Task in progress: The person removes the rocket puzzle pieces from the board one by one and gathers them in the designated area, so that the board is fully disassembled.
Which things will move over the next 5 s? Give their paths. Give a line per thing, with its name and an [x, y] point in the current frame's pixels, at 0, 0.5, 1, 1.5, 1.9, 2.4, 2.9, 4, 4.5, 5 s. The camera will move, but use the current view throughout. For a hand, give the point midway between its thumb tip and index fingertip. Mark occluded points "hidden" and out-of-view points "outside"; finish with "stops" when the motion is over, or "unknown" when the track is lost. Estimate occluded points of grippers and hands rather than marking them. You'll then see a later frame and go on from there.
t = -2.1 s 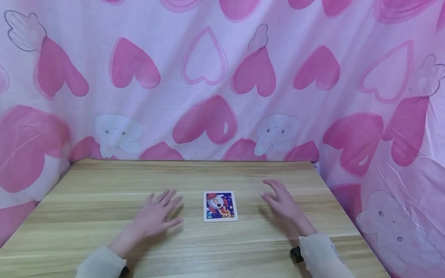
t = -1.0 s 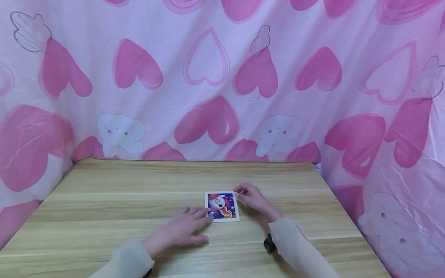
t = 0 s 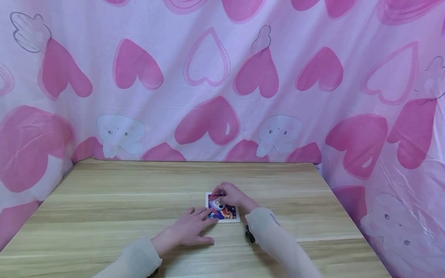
red corner puzzle piece: [212, 198] [212, 197] [213, 197] [212, 197] [212, 196] [215, 193] [226, 192] [246, 195] stops
right hand: [216, 199] [214, 199] [215, 199] [215, 197] [213, 196] [217, 193] [228, 192] [247, 194] [247, 193] [243, 193]

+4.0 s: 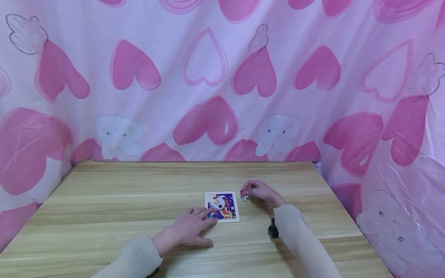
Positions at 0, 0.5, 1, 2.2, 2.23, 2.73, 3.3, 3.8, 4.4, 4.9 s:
right hand: [246, 193] [246, 193] [242, 193] [227, 201] [227, 201] [225, 200] [220, 199] [221, 198] stops

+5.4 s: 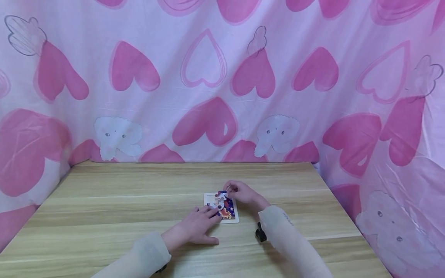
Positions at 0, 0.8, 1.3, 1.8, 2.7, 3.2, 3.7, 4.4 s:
white, red and blue edge puzzle piece: [222, 195] [240, 194] [252, 193] [257, 194] [258, 194] stops
right hand: [226, 194] [244, 194] [256, 192] [262, 193] [262, 191] [252, 190] [241, 197] [232, 198]

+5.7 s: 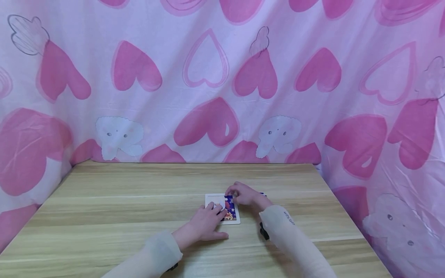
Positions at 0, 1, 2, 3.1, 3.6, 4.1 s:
dark blue corner puzzle piece: [229, 198] [229, 199] [230, 198] [238, 195] [247, 193] [258, 192]
right hand: [230, 200] [231, 200] [231, 198] [242, 195] [251, 193] [261, 192]

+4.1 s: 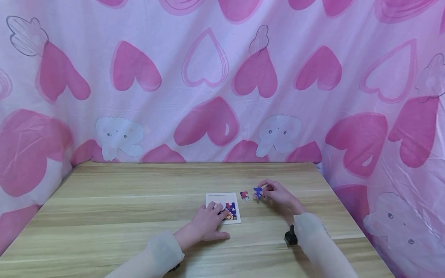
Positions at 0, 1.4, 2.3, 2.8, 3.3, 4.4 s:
dark blue corner puzzle piece: [258, 192] [275, 192] stops
left hand: [230, 226] [230, 226] [225, 225] [223, 228] [223, 233] [223, 237]
right hand: [262, 191] [280, 190] [280, 192] [272, 189] [255, 192] [220, 202]

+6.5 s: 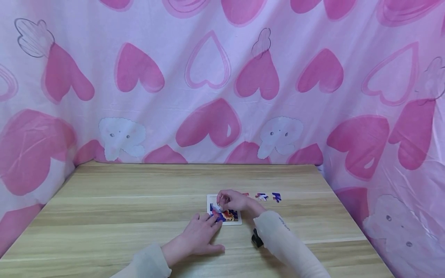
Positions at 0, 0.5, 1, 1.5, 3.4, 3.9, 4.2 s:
mostly white edge puzzle piece: [215, 207] [215, 207] [215, 207] [217, 205] [253, 210] stops
right hand: [220, 208] [219, 207] [219, 206] [222, 204] [259, 209] stops

